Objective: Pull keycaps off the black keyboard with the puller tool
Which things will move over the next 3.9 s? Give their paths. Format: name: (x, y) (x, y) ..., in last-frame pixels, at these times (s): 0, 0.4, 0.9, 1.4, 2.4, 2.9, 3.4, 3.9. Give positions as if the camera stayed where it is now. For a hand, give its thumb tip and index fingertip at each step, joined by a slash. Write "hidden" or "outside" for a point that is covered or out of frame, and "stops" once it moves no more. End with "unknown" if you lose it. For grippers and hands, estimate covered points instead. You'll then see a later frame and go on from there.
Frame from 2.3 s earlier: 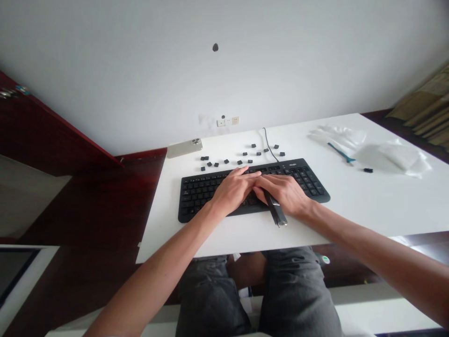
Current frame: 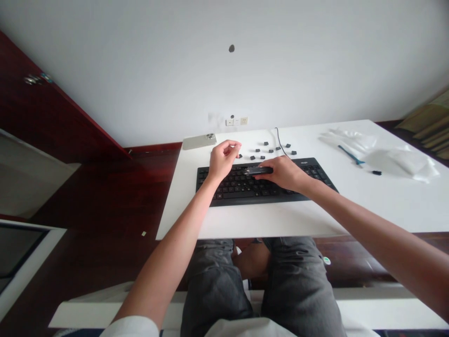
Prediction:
black keycap puller tool: (260, 170) (256, 180) (260, 190) (271, 172) (302, 143) (301, 149) (308, 150) (303, 151)
left hand: (241, 145)/(241, 148) (240, 145)/(240, 148) (245, 147)/(244, 151) (248, 155)/(248, 157) (267, 158)/(263, 161) (265, 162)/(265, 164) (265, 162)/(267, 165) (268, 173)/(270, 175)
right hand: (256, 176)/(258, 175) (267, 176)/(255, 179) (274, 184)/(253, 178) (273, 172)/(259, 168) (273, 148)/(276, 157) (274, 156)/(273, 159) (283, 164)/(285, 168) (280, 164)/(283, 167)

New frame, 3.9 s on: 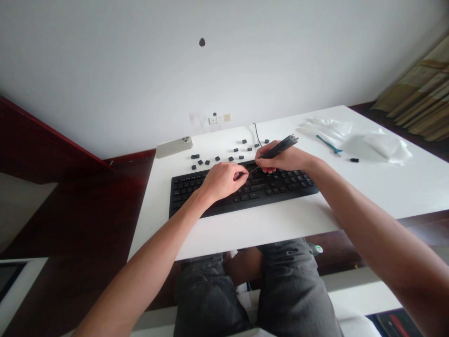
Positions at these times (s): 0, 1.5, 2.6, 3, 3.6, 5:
black keycap puller tool: (277, 149) (274, 149) (274, 148) (265, 152) (272, 193) (284, 200)
left hand: (246, 175)/(248, 178) (248, 180)/(250, 177) (252, 191)/(250, 176) (251, 185)/(250, 177) (248, 177)/(257, 177) (244, 166)/(247, 162)
right hand: (255, 165)/(260, 167) (251, 164)/(264, 170) (251, 167)/(263, 172) (249, 173)/(260, 175) (254, 179)/(255, 181) (265, 179)/(259, 178)

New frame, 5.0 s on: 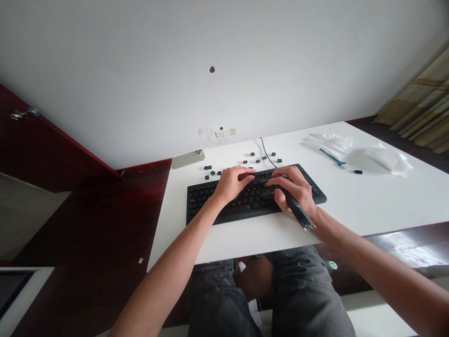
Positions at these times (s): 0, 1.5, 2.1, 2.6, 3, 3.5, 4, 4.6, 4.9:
black keycap puller tool: (295, 208) (258, 188) (258, 194) (261, 193) (260, 196) (260, 196) (260, 200) (257, 196) (314, 145)
left hand: (255, 177)/(257, 173) (237, 159)/(235, 162) (237, 159)/(235, 162) (236, 158)/(235, 161) (237, 158)/(236, 162) (236, 158)/(235, 162) (233, 155)/(232, 159) (237, 160)/(235, 164) (244, 169)/(241, 171)
right hand: (276, 188)/(270, 187) (262, 185)/(250, 189) (263, 186)/(250, 190) (262, 186)/(250, 190) (266, 186)/(250, 191) (263, 186)/(250, 191) (269, 190)/(250, 192) (263, 185)/(250, 189) (291, 140)/(278, 149)

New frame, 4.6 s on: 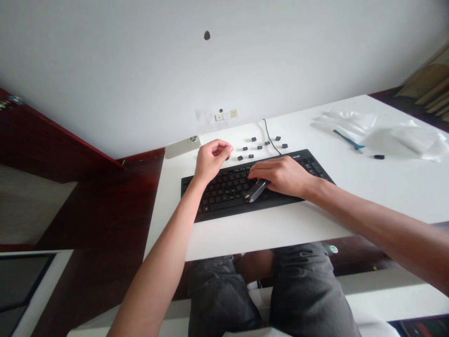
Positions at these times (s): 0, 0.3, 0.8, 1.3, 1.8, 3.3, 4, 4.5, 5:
black keycap puller tool: (257, 189) (330, 126) (273, 150) (274, 166) (276, 164) (290, 158) (277, 192) (253, 180) (273, 184)
left hand: (233, 148)/(232, 152) (242, 158)/(240, 161) (251, 164)/(243, 165) (240, 164)/(235, 166) (214, 157)/(213, 166) (210, 149)/(205, 162) (228, 184)/(242, 180) (227, 185)/(239, 181) (234, 198)/(238, 189)
right hand: (264, 176)/(249, 180) (301, 121)/(283, 133) (250, 143)/(249, 156) (246, 169)/(245, 169) (255, 159)/(252, 156) (268, 145)/(269, 144) (251, 190)/(248, 190) (243, 188)/(242, 193) (251, 185)/(248, 188)

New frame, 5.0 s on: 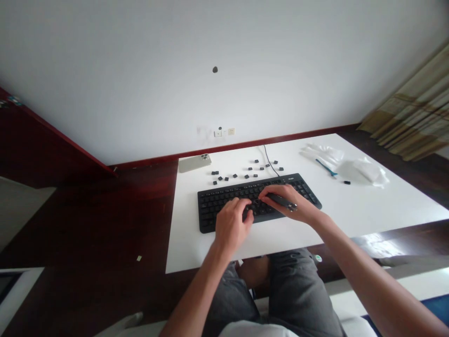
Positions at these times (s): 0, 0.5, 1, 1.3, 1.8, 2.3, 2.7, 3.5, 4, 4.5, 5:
black keycap puller tool: (281, 200) (272, 197) (269, 195) (270, 191) (264, 194) (272, 190) (275, 204) (263, 212) (275, 218) (277, 212) (282, 207)
left hand: (248, 210)/(251, 203) (257, 229)/(253, 210) (256, 230)/(254, 213) (256, 230)/(254, 213) (255, 230)/(254, 212) (256, 229)/(254, 212) (256, 229)/(254, 212) (257, 229)/(254, 218) (254, 211)/(254, 201) (255, 210)/(256, 204) (255, 208)/(254, 207)
right hand: (264, 200)/(260, 203) (259, 200)/(257, 203) (258, 200)/(256, 203) (257, 197)/(255, 202) (262, 198)/(255, 201) (258, 196)/(256, 199) (263, 204)/(258, 206) (266, 207)/(262, 213) (255, 204)/(259, 209) (260, 195)/(264, 204) (265, 191)/(273, 202)

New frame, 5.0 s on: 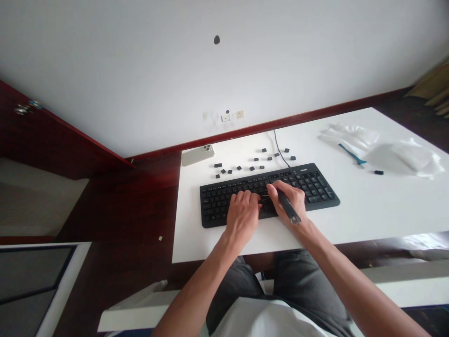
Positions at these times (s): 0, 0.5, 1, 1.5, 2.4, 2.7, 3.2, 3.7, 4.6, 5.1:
black keycap puller tool: (288, 206) (288, 220) (275, 208) (270, 212) (281, 231) (286, 234) (292, 223) (287, 218) (284, 215) (286, 214)
left hand: (258, 204)/(258, 203) (259, 205)/(258, 203) (258, 205)/(252, 200) (257, 204)/(252, 197) (256, 207)/(264, 200) (256, 206)/(263, 201) (242, 205)/(245, 201) (247, 204)/(250, 205) (242, 202)/(245, 205) (241, 201)/(244, 205)
right hand: (268, 188)/(277, 200) (271, 202)/(274, 208) (259, 194)/(267, 201) (259, 198)/(265, 206) (260, 209)/(262, 215) (263, 208)/(267, 216) (271, 198)/(274, 206) (268, 195)/(272, 203) stops

